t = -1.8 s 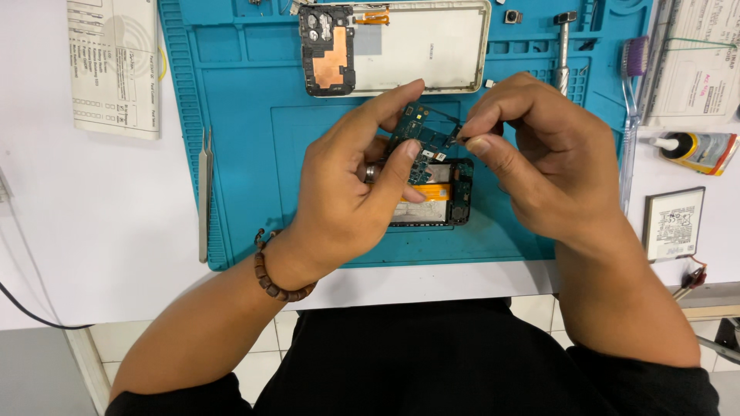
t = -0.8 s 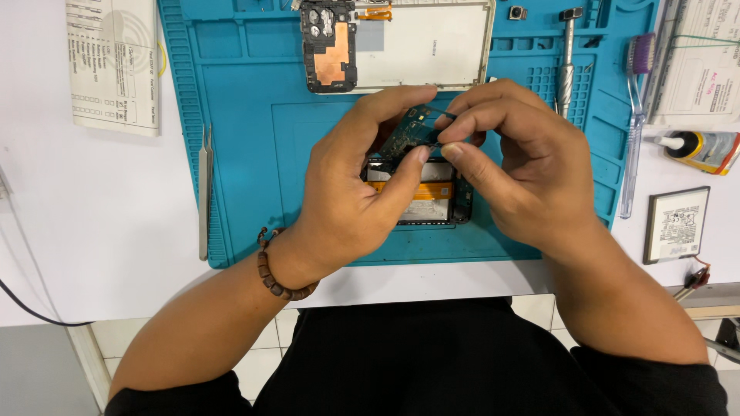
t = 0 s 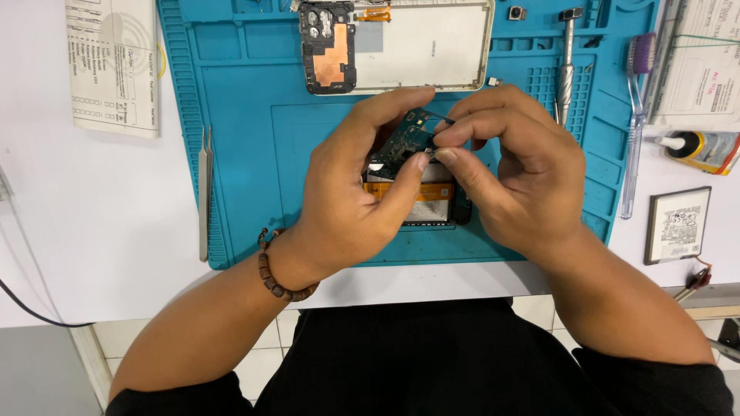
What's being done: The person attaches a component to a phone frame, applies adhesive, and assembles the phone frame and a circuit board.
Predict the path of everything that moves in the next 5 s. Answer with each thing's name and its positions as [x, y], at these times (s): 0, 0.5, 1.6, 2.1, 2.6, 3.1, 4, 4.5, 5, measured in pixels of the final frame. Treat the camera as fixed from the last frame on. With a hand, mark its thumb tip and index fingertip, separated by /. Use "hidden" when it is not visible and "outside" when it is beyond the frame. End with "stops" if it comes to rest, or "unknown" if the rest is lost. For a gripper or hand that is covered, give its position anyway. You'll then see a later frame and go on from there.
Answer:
green phone circuit board: [410, 138] [405, 137] [400, 141] [400, 140] [401, 145] [400, 146] [406, 140] [411, 143] [428, 167]
left hand: [421, 155]/[423, 97] [416, 153]/[421, 94] [416, 155]/[424, 99] [415, 157]/[426, 98] [418, 160]/[429, 104] [415, 158]/[429, 106] [417, 158]/[430, 98] [419, 159]/[409, 111] [424, 161]/[436, 151]
right hand: [442, 144]/[445, 139] [440, 151]/[441, 144] [437, 153]/[444, 147] [436, 147]/[438, 151] [437, 151]/[442, 152] [435, 151]/[441, 153] [444, 145]/[447, 150] [442, 152]/[450, 151] [455, 158]/[457, 164]

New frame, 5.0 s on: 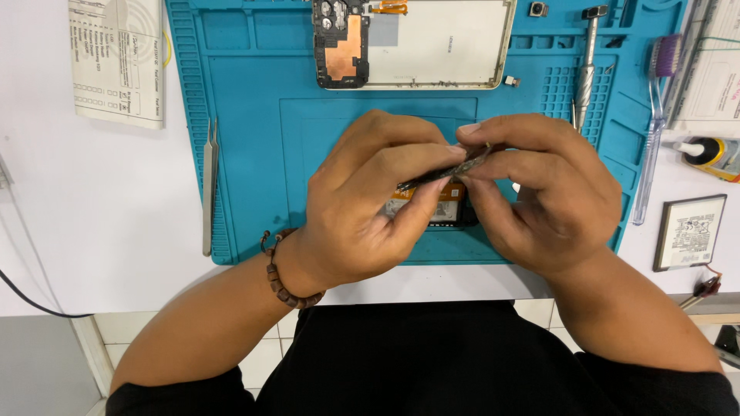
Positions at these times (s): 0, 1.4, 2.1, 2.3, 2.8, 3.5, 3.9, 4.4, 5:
green phone circuit board: [445, 171] [425, 130] [442, 116] [444, 121] [445, 127] [443, 133] [441, 142] [433, 147] [428, 153]
tiny camera module: [511, 81] [511, 81] [511, 85] [516, 92] [533, 111] [486, 138] [456, 152] [447, 159] [441, 163]
left hand: [442, 164]/[456, 156] [436, 152]/[431, 109] [436, 145]/[431, 93] [436, 144]/[436, 100] [435, 149]/[441, 106] [437, 151]/[449, 115] [441, 156]/[452, 121] [436, 153]/[447, 130] [429, 159]/[443, 146]
right hand: [472, 161]/[475, 168] [470, 148]/[494, 124] [515, 82]/[521, 73] [528, 74]/[530, 78] [546, 99]/[530, 83] [489, 135]/[500, 128] [465, 145]/[472, 139] [455, 154]/[464, 150] [444, 164]/[459, 165]

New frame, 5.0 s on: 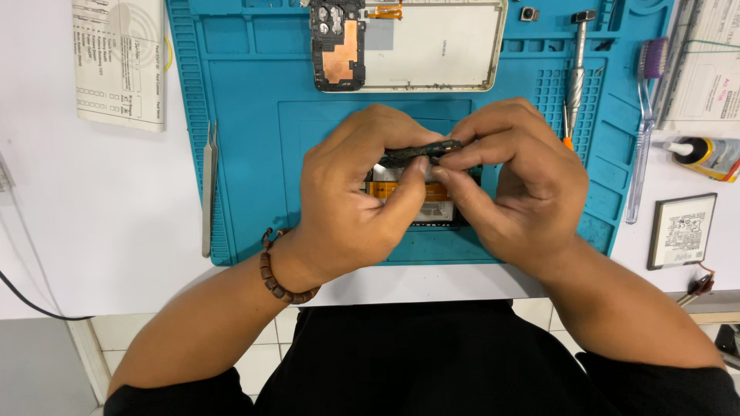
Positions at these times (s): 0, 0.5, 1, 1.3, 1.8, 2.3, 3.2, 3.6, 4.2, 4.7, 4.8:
green phone circuit board: [421, 151] [430, 137] [430, 139] [432, 151] [455, 180] [451, 171] [417, 117] [414, 124] [415, 139] stops
larger square camera module: [528, 15] [528, 15] hidden hidden hidden [564, 26] [464, 120] [461, 125] [450, 135] stops
left hand: [421, 157]/[434, 144] [427, 149]/[433, 125] [425, 156]/[427, 119] [427, 167]/[436, 137] [425, 181]/[453, 192] [418, 183]/[448, 165] [415, 133]/[413, 98] [418, 136]/[412, 115] [430, 149]/[420, 127] stops
right hand: [437, 163]/[450, 163] [484, 128]/[516, 100] [536, 26]/[523, 17] [542, 34]/[533, 33] [548, 23]/[534, 27] [564, 25]/[557, 11] [464, 125]/[476, 106] [466, 128]/[473, 117] [454, 137]/[463, 133] [453, 143]/[480, 125] [455, 143]/[480, 126]

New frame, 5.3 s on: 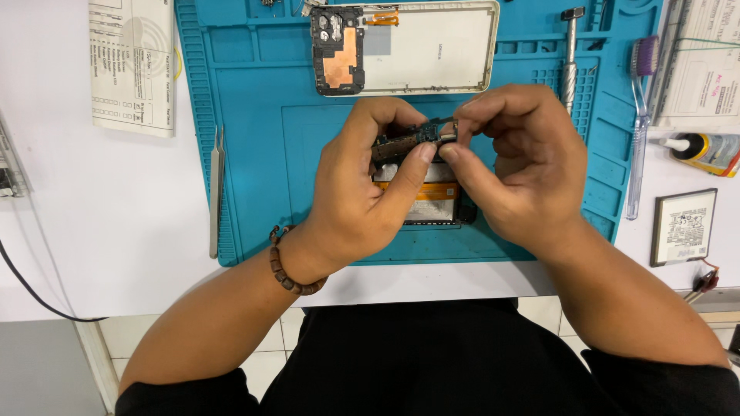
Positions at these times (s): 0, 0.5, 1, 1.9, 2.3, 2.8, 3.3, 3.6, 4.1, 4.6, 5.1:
green phone circuit board: [410, 140] [411, 139] [419, 116] [424, 118] [424, 117] [422, 122] [417, 120] [416, 119] [411, 130] [409, 137] [408, 140]
larger square camera module: [447, 132] [437, 137] [444, 137] [439, 146] [439, 145] [440, 145] [436, 140] [436, 138] [446, 135] stops
left hand: [425, 147]/[417, 127] [421, 142]/[434, 132] [427, 147]/[435, 133] [423, 144]/[434, 140] [420, 143]/[427, 145] [418, 147]/[427, 145] [412, 142]/[421, 139] [411, 134]/[420, 128] [416, 143]/[418, 106] [424, 145]/[411, 96] [424, 145]/[410, 97]
right hand: [448, 144]/[473, 116] [442, 137]/[451, 131] [446, 134]/[457, 133] [442, 143]/[449, 147] [443, 142]/[453, 147] [546, 28]/[547, 36] [501, 102]/[502, 81] [432, 144]/[445, 128] [455, 133]/[461, 130] [450, 140]/[461, 138] [447, 142]/[465, 117]

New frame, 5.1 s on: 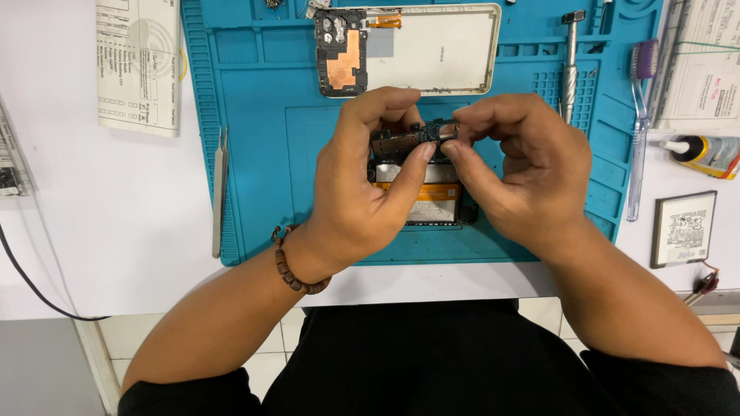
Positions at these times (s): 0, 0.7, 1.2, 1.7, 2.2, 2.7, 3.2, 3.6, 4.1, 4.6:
left hand: [426, 145]/[413, 98] [426, 150]/[426, 106] [425, 152]/[428, 122] [431, 148]/[435, 127] [430, 147]/[431, 130] [431, 151]/[436, 126] [432, 152]/[436, 129] [431, 153]/[436, 131] [429, 155]/[436, 140] [422, 146]/[427, 131]
right hand: [449, 142]/[466, 118] [450, 148]/[467, 126] [446, 151]/[466, 129] [454, 147]/[476, 127] [452, 148]/[471, 128] [455, 145]/[470, 134] [456, 148]/[481, 125] [454, 150]/[477, 131] [450, 154]/[473, 138] [486, 129]/[497, 105]

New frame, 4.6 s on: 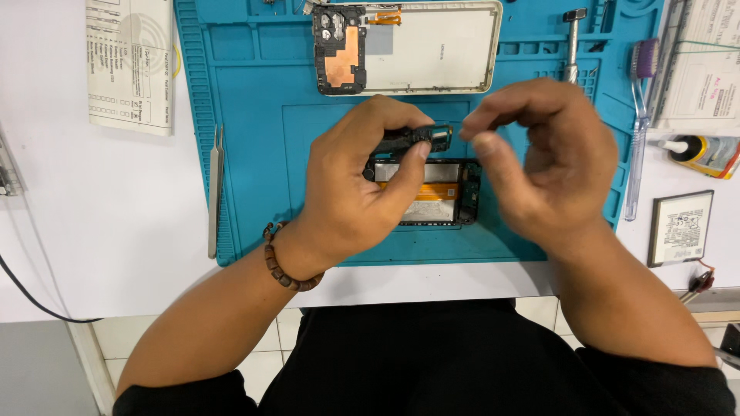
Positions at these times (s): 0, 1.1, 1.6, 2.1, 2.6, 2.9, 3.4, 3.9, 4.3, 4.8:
green phone circuit board: [410, 140] [396, 152] [411, 139] [424, 149] [424, 150] [423, 151] [420, 155] [414, 154] [418, 146] [438, 177]
small camera module with silver connector: hidden hidden [470, 131] [452, 140] [448, 143] [448, 145] hidden hidden hidden hidden
left hand: [424, 146]/[430, 130] [409, 156]/[420, 127] [422, 148]/[435, 114] [435, 152]/[444, 128] [436, 153]/[443, 135] [434, 155]/[439, 139] [428, 157]/[432, 150] [432, 153]/[435, 144] [431, 149]/[439, 130] [432, 171]/[434, 171]
right hand: [489, 128]/[501, 104] outside [473, 132]/[487, 127] [459, 135]/[465, 137] [454, 142]/[464, 144] [450, 148]/[472, 143] [445, 155]/[468, 146] [450, 149]/[470, 138] [468, 142]/[485, 112] [470, 147]/[436, 101]

